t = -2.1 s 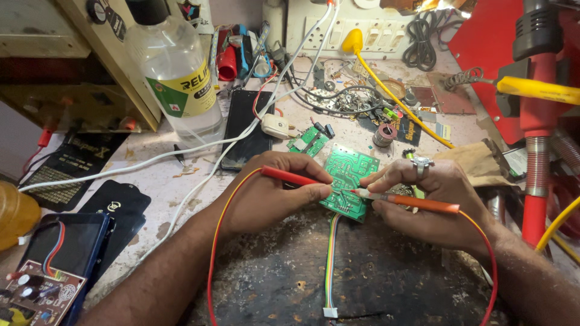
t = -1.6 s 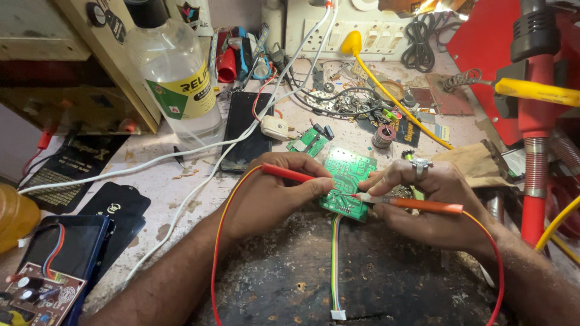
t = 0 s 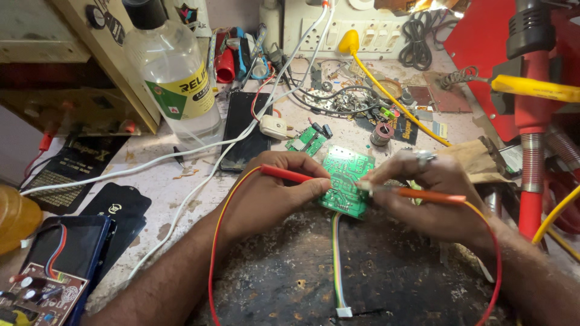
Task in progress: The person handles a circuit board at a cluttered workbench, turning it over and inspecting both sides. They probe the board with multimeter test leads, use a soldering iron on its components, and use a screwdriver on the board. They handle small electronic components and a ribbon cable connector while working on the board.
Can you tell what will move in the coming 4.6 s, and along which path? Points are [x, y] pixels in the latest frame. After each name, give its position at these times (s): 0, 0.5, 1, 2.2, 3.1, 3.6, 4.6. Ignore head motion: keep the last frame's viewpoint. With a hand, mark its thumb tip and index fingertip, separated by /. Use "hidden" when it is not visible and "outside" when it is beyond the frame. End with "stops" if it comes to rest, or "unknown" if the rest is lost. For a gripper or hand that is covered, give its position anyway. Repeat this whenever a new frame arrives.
circuit board with rainbow ribbon cable: [346, 182] [339, 175] [334, 188] [369, 172] [380, 179] [379, 181] [409, 179]
red test probe: [291, 175] [282, 157] [353, 191] hidden hidden hidden hidden
orange test probe: [419, 194] [384, 183] [409, 213] hidden [433, 188] hidden hidden
left hand: [327, 184]/[325, 182] [316, 141]/[301, 127] [330, 173]/[326, 158] [349, 214]/[337, 130] [344, 217]/[349, 137] [352, 217]/[349, 135] [355, 191]/[356, 161]
right hand: [383, 191]/[377, 180] [347, 218]/[356, 156] [359, 220]/[365, 178] [362, 213]/[372, 161] [365, 225]/[383, 158] [373, 227]/[370, 168] [446, 147]/[379, 148]

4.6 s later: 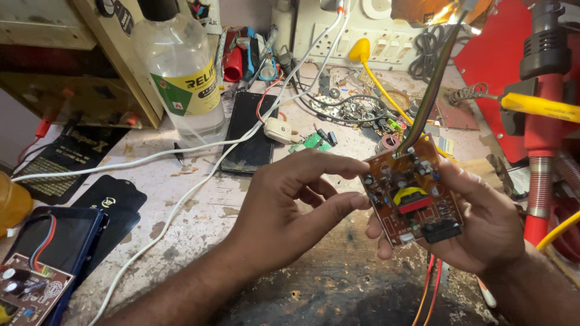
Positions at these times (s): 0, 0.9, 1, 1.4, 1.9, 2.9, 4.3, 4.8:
circuit board with rainbow ribbon cable: [412, 193] [403, 196] [397, 201] [398, 208] [389, 201] [380, 212] [377, 212] [441, 179]
left hand: [356, 201]/[360, 170] [367, 215]/[362, 180] [370, 219]/[358, 186] [369, 214]/[349, 197] [369, 209]/[357, 183] [340, 210]/[352, 199] [334, 211]/[349, 191] [351, 195]/[354, 176]
right hand: [452, 163]/[383, 159] [439, 176]/[378, 176] [432, 183]/[374, 191] [428, 192]/[373, 197] [415, 236]/[387, 179] [360, 261]/[371, 199] [358, 251]/[377, 187] [496, 172]/[412, 140]

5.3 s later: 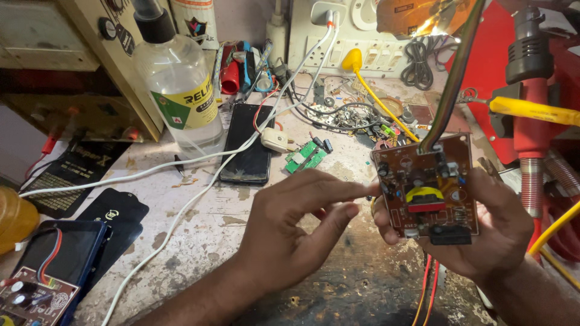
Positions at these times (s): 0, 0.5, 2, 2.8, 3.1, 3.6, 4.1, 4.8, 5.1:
circuit board with rainbow ribbon cable: [427, 189] [384, 219] [383, 209] [382, 208] [381, 208] [381, 208] [379, 210] [394, 204] [445, 177]
left hand: [354, 210]/[367, 188] [347, 222]/[363, 196] [342, 250]/[357, 192] [342, 248]/[357, 192] [340, 248]/[356, 192] [341, 248]/[356, 192] [336, 247]/[355, 191] [348, 266]/[367, 185] [361, 244]/[374, 185]
right hand: [480, 170]/[394, 162] [376, 284]/[383, 192] [359, 256]/[404, 186] [359, 253]/[396, 181] [358, 255]/[388, 189] [357, 257]/[387, 191] [356, 255]/[397, 192] [373, 243]/[392, 175] [513, 164]/[417, 146]

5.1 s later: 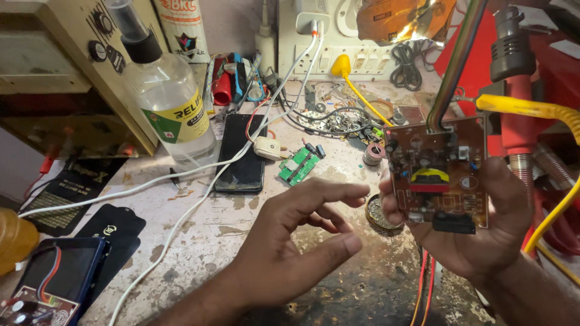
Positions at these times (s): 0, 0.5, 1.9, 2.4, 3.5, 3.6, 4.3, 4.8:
circuit board with rainbow ribbon cable: [438, 176] [425, 194] [395, 218] [374, 194] [332, 213] [332, 214] [326, 207] [326, 207]
circuit board with short red and blue wires: [38, 310] [38, 310] [38, 310] [38, 310] outside outside [342, 202] [357, 213]
left hand: [356, 247]/[367, 188] [370, 237]/[354, 183] [362, 219]/[344, 207] [341, 203]/[329, 189] unknown
right hand: [502, 160]/[409, 147] [487, 170]/[395, 172] [418, 255]/[437, 217] [397, 192]/[363, 182] [335, 227]/[342, 185] [338, 225]/[345, 178] [398, 185]/[379, 142] [408, 191]/[406, 133]

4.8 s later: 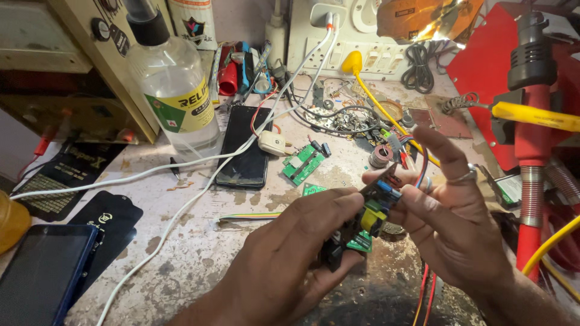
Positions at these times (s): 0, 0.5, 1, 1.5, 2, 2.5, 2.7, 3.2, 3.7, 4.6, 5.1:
circuit board with short red and blue wires: [364, 217] [375, 214] [367, 239] [363, 247] [343, 220] [349, 223] [350, 228] [351, 217] [373, 210] [370, 214] [313, 181]
left hand: [357, 263]/[353, 196] [358, 270]/[384, 228] [365, 277]/[369, 206] [369, 303]/[382, 236] [339, 232]/[335, 178] [329, 214]/[347, 184] [331, 220]/[350, 194] [338, 235]/[337, 169] [339, 221]/[329, 202] [332, 223]/[328, 202] [282, 183]/[283, 159]
right hand: [413, 196]/[415, 136] [399, 209]/[403, 189] [415, 210]/[404, 193] [408, 196]/[396, 168] [394, 213]/[384, 159] [392, 206]/[367, 178] [389, 214]/[369, 176] [380, 218]/[385, 174] [383, 245]/[392, 237] [366, 267]/[365, 251] [451, 147]/[474, 131]

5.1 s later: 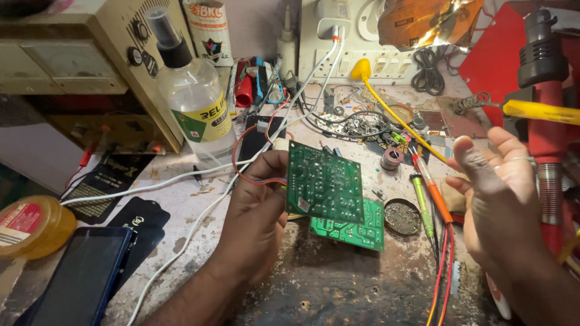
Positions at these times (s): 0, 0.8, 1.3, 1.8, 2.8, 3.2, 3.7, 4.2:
circuit board with short red and blue wires: [324, 183] [327, 195] [337, 215] [341, 225] [339, 218] [338, 231] [338, 232] [341, 228]
yellow soldering iron: [536, 110] [553, 98] [526, 184] [517, 183] [520, 175] [513, 177] [511, 174] [519, 178]
left hand: [297, 188]/[297, 165] [303, 185]/[309, 169] [310, 186]/[322, 178] [317, 190]/[327, 184] [316, 190]/[330, 182] [312, 186]/[329, 181] [316, 185]/[334, 187] [315, 190]/[334, 185]
right hand: [465, 147]/[490, 131] [521, 97]/[533, 90] [550, 195]/[525, 189] [548, 190]/[523, 184] [548, 178]/[525, 182] [547, 177]/[521, 182] [541, 174]/[518, 179] [546, 186]/[524, 184]

